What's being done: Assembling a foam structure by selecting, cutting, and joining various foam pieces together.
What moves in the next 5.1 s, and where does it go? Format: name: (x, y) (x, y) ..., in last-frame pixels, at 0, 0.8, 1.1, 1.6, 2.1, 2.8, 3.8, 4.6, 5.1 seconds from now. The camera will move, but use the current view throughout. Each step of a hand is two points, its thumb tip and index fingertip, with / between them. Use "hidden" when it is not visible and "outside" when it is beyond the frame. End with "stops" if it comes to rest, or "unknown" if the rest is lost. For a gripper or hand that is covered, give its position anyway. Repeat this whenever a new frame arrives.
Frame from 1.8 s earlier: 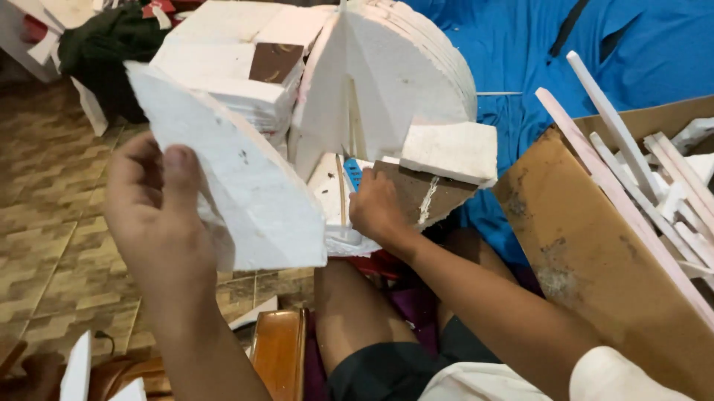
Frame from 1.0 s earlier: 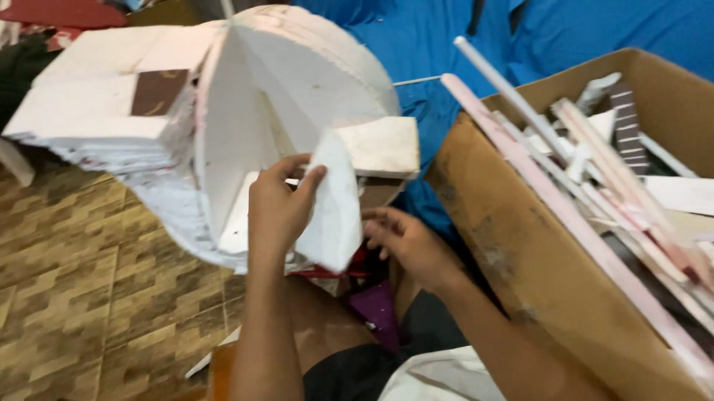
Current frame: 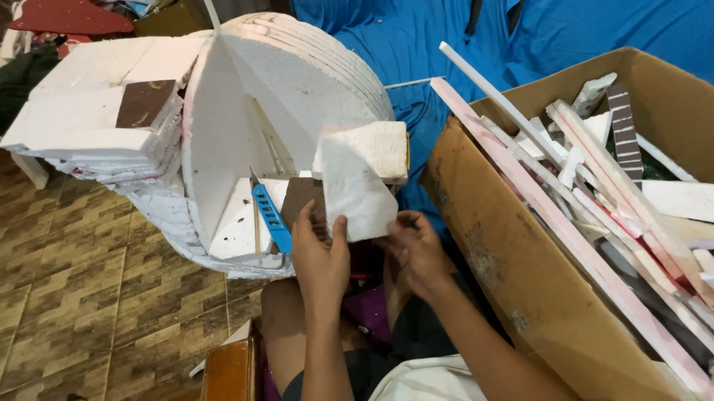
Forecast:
white wedge-shaped foam piece: (355, 192) (344, 206) (343, 199) (341, 203) (343, 202) (341, 201) (340, 204) (340, 202) (345, 196)
left hand: (340, 219)/(313, 203) (324, 183)/(316, 164) (331, 205)/(302, 179) (338, 229)/(316, 196) (338, 230)/(315, 199) (337, 228)/(316, 197) (339, 230)/(316, 201) (335, 249)/(322, 201) (352, 232)/(350, 192)
right hand: (390, 220)/(396, 215) (385, 210)/(385, 217) (385, 197)/(385, 206) (410, 201)/(403, 210) (413, 226)/(407, 230) (405, 238)/(397, 242) stops

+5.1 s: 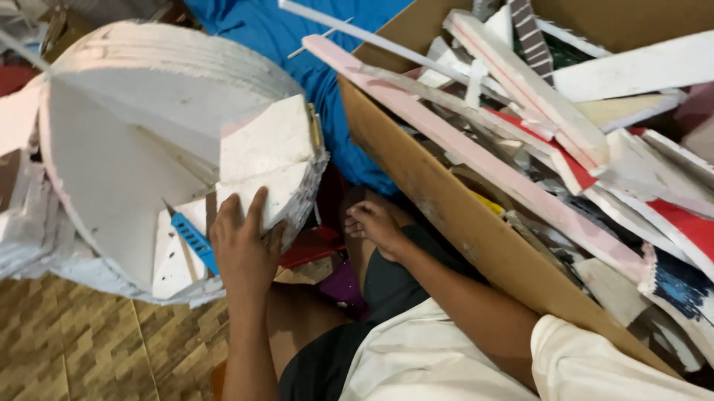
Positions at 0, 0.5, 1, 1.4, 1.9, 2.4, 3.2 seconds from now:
white wedge-shaped foam piece: (262, 195) (262, 193) (262, 192) (262, 192) (264, 199) (260, 203) (188, 283)
left hand: (286, 227)/(262, 191) (281, 216)/(259, 187) (283, 215)/(261, 187) (287, 223)/(263, 189) (288, 231)/(260, 193) (288, 246)/(253, 196) (83, 397)/outside
right hand: (351, 210)/(348, 212) (349, 211)/(346, 215) (347, 210)/(344, 214) (348, 210)/(346, 212) (353, 211)/(352, 211) (353, 218)/(352, 215) (124, 281)/(137, 265)

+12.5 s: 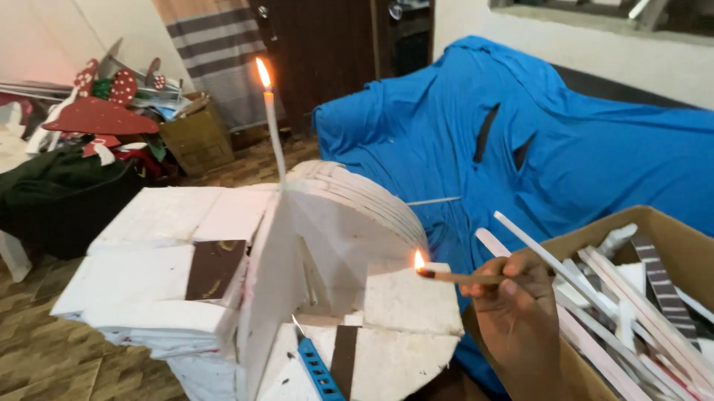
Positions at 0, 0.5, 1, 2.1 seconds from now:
thin wooden stick with burnt tip: (469, 278) (477, 310) (504, 310) (566, 377)
right hand: (505, 287)/(509, 272) (516, 314)/(528, 295) (542, 334)/(558, 318) outside/(600, 386)

